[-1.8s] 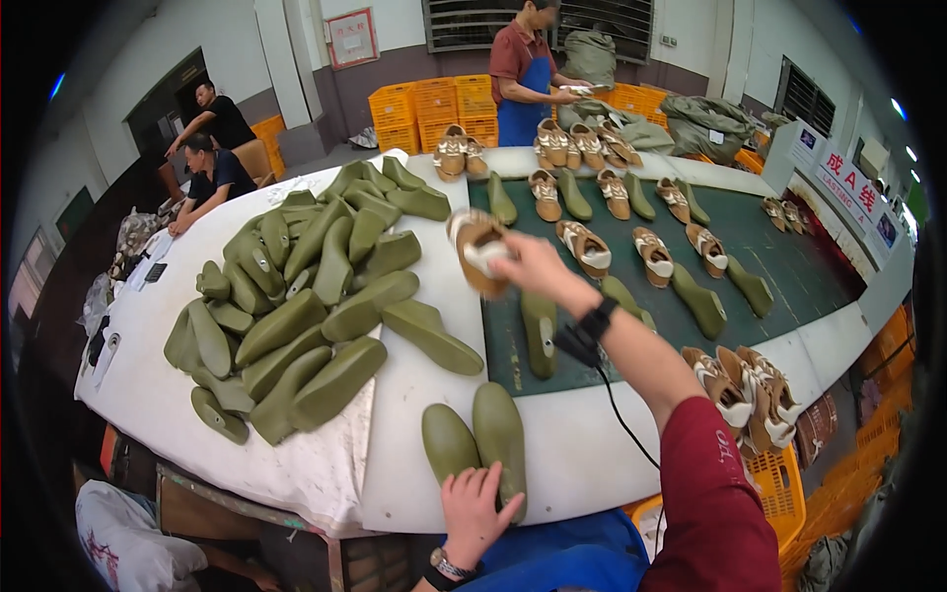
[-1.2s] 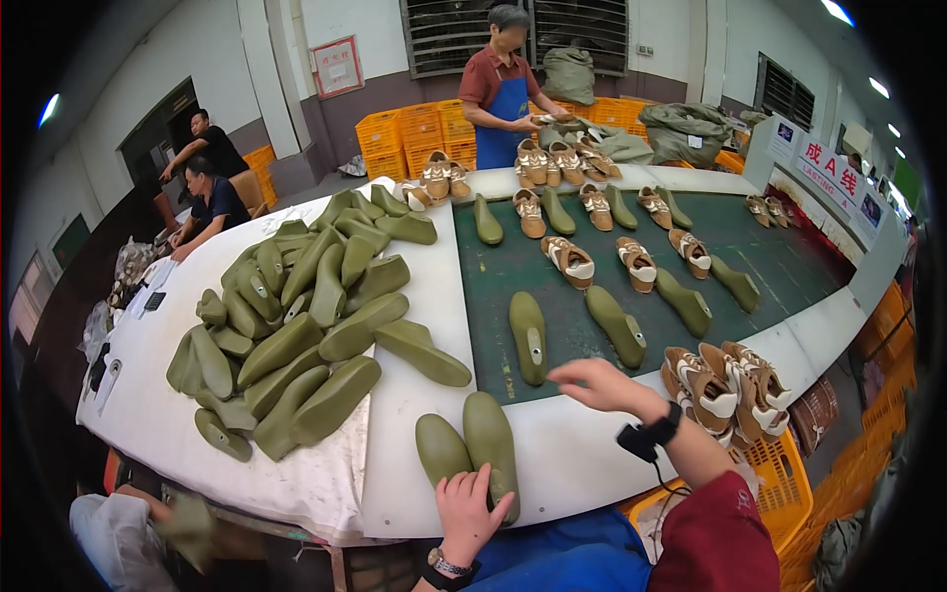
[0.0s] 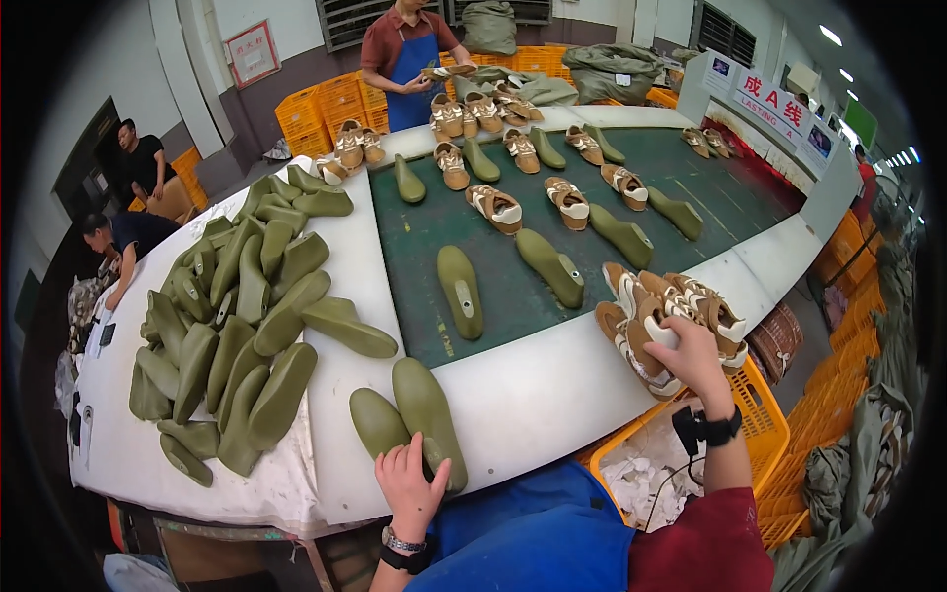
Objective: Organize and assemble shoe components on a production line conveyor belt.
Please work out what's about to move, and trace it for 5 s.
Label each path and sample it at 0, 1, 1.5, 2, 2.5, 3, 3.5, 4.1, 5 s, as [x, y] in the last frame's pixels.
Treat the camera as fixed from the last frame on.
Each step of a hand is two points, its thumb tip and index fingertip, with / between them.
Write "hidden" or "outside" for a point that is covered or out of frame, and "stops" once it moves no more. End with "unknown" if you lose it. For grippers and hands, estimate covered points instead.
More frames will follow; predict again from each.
brown and white sneaker upper: [645, 308] [416, 226] stops
green plastic shoe last: [382, 429] [382, 429] [389, 430] [473, 396] stops
green plastic shoe last: [428, 419] [428, 419] [433, 412] [516, 377] stops
green plastic shoe last: hidden hidden hidden hidden hidden [289, 437] [289, 437] [289, 437] [347, 412]
left hand: [446, 463]/[418, 437] [446, 467]/[417, 441] [412, 460]/[389, 443] [496, 432]/[468, 400] [509, 445]/[476, 406] unknown
right hand: [651, 351]/[662, 328] [446, 361]/[436, 350] [422, 473]/[411, 449] [478, 424]/[483, 402] [480, 426]/[486, 404] unknown

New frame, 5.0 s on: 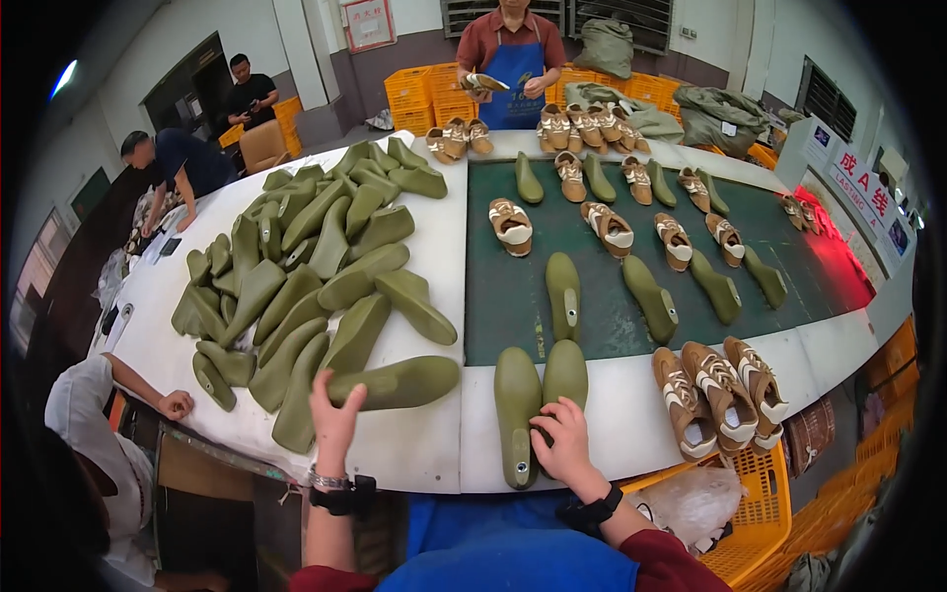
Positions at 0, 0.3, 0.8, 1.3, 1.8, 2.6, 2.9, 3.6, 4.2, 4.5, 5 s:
green plastic shoe last: [394, 385] [466, 403] stops
green plastic shoe last: [355, 334] [355, 334] [356, 345] [370, 347] [410, 394] [431, 405] [419, 394] stops
bunch of brown sneaker uppers: [459, 141] [459, 141] [459, 141] [459, 141] [459, 141] [459, 141] [459, 141] [426, 252] [419, 258] [428, 255] [467, 200]
left hand: [361, 390]/[328, 372] [440, 445]/[423, 430] [370, 374]/[346, 376] [306, 390]/[302, 363] [379, 391]/[367, 358] [430, 427]/[428, 407] [381, 351]/[351, 305] [416, 263]/[387, 243] [395, 237]/[375, 251] [413, 241]/[415, 240] [432, 245]/[439, 219]
right hand: [534, 434]/[535, 424] [538, 434]/[537, 423] [532, 430]/[533, 421] [522, 424]/[524, 417] [519, 424]/[520, 419] [528, 427]/[532, 419] [545, 376]/[539, 350] [408, 262]/[419, 265] [425, 247]/[429, 260] [444, 247]/[424, 258] [512, 277]/[509, 257]

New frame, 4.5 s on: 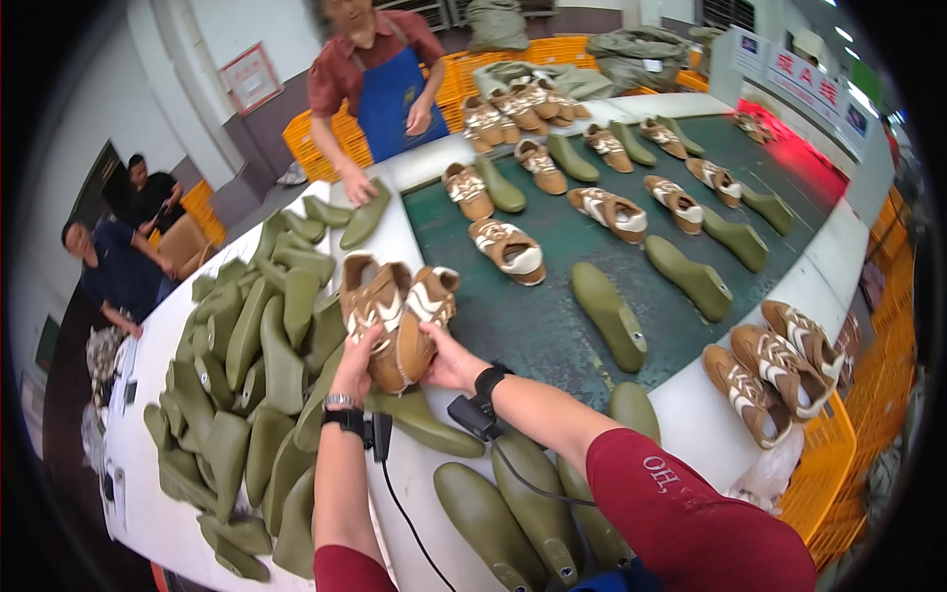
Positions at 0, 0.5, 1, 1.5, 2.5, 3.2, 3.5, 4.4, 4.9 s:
bunch of brown sneaker uppers: [395, 317] [416, 242] [646, 410] [635, 408] hidden hidden hidden hidden hidden
brown and white sneaker upper: hidden hidden hidden hidden [650, 507] [578, 589] outside [584, 538] [490, 546]
left hand: [378, 325]/[380, 319] [437, 385]/[426, 331] [675, 436]/[693, 441] [672, 482]/[661, 418] [571, 552]/[534, 502] [534, 553]/[572, 509] [482, 559]/[544, 516] [422, 541]/[424, 495] outside/[509, 549]
right hand: [421, 321]/[399, 339] [572, 378]/[547, 341] [792, 402]/[796, 390] [753, 436]/[745, 413] [688, 514]/[684, 451] [619, 584]/[623, 581] outside [701, 472]/[653, 482] outside

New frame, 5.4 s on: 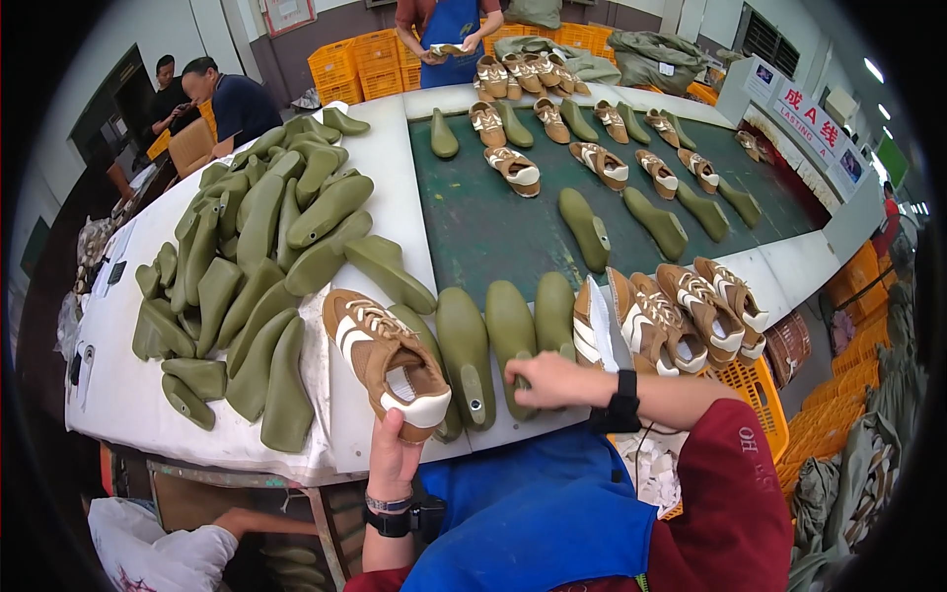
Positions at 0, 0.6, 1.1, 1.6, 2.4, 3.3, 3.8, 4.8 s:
green plastic shoe last: [512, 343] [484, 241] [450, 240] [450, 240] [488, 242] [510, 237] stops
brown and white sneaker upper: [386, 363] [379, 368] [378, 365] [461, 257] [438, 190] [446, 190] [435, 187] [456, 193]
left hand: [391, 410]/[399, 378] [403, 432]/[398, 396] [415, 404]/[401, 372] [481, 389]/[448, 352] unknown
right hand: [518, 394]/[514, 377] [494, 264]/[481, 252] [474, 346]/[458, 334] [498, 278]/[494, 271] [470, 236]/[478, 220] [459, 227]/[465, 207] [435, 226]/[426, 205] [447, 378]/[446, 355]

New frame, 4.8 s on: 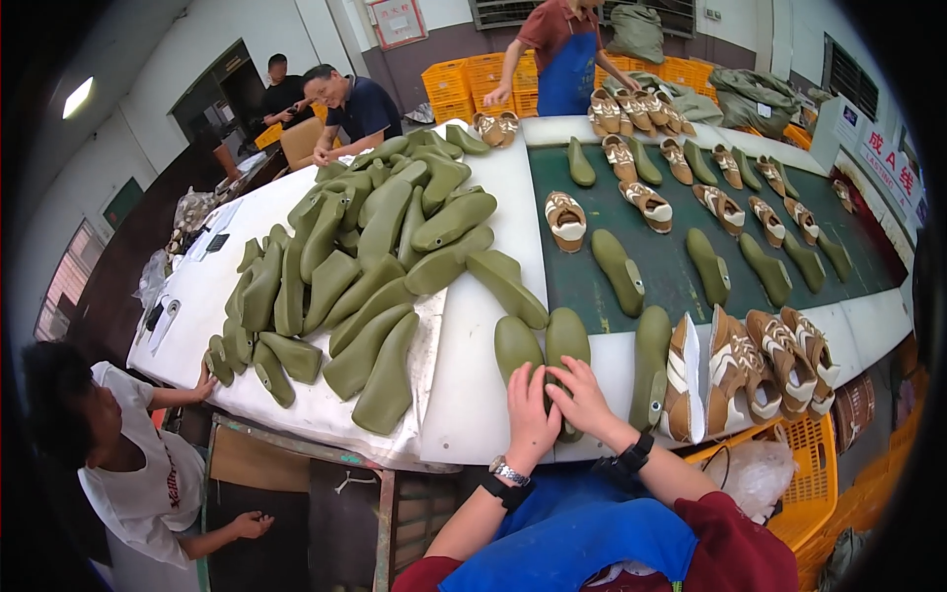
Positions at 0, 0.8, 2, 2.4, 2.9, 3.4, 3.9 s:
green plastic shoe last: [568, 363] [645, 338] [645, 338] [645, 338] [645, 338] [645, 338] [642, 366]
green plastic shoe last: [519, 360] [524, 374] [507, 385] [505, 388] [504, 387] [529, 411] [532, 419]
green plastic shoe last: [506, 286] [493, 274] [474, 321] [471, 326] [465, 320] [447, 328] [441, 331]
left hand: [556, 399]/[543, 371] [553, 312]/[532, 290] [465, 330]/[448, 306] [508, 327]/[508, 305] [466, 319]/[479, 310] [445, 332]/[458, 323] [435, 339]/[449, 331]
right hand: [548, 392]/[550, 369] [513, 412]/[515, 384] [512, 414]/[511, 387] [513, 416]/[512, 388] [519, 415]/[518, 388] [562, 430]/[558, 405] [566, 438]/[572, 410]

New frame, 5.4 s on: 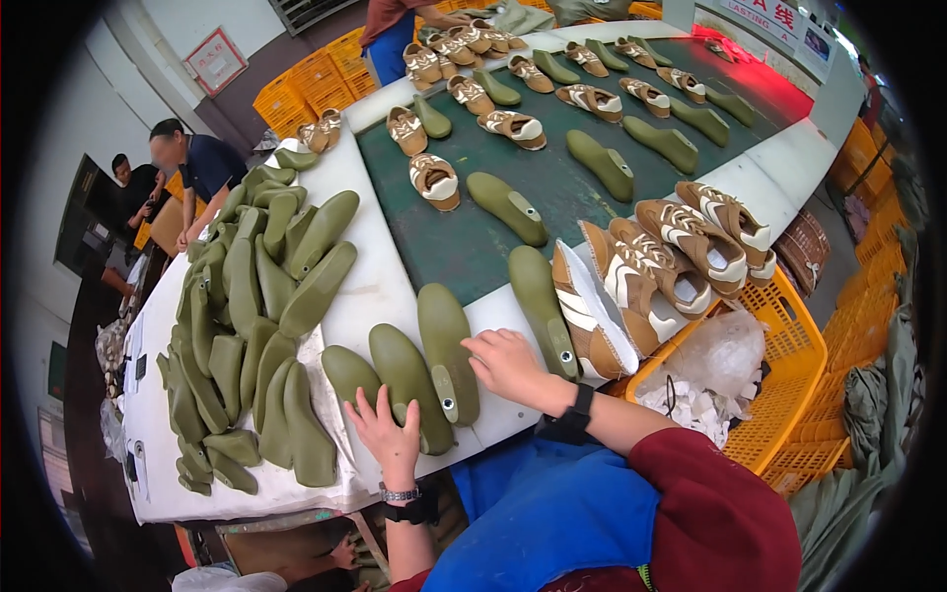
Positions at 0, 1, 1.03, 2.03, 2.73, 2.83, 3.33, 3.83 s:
green plastic shoe last: [410, 386] [391, 377] stops
brown and white sneaker upper: [592, 311] [565, 306] [566, 313] [419, 421] [442, 420] [453, 414] [563, 310] [551, 321]
left hand: [413, 407]/[383, 389] [405, 405]/[386, 390] [403, 405]/[385, 391] [350, 413]/[352, 393] [320, 420]/[349, 394] [330, 405]/[357, 382] [424, 382]/[408, 375] [409, 389]/[383, 385]
right hand: [480, 358]/[476, 341] [563, 359]/[563, 324] [576, 356]/[576, 320] [505, 429]/[479, 416] [534, 390]/[510, 382] [537, 402]/[516, 399] [566, 373]/[565, 348] [459, 391]/[447, 364]

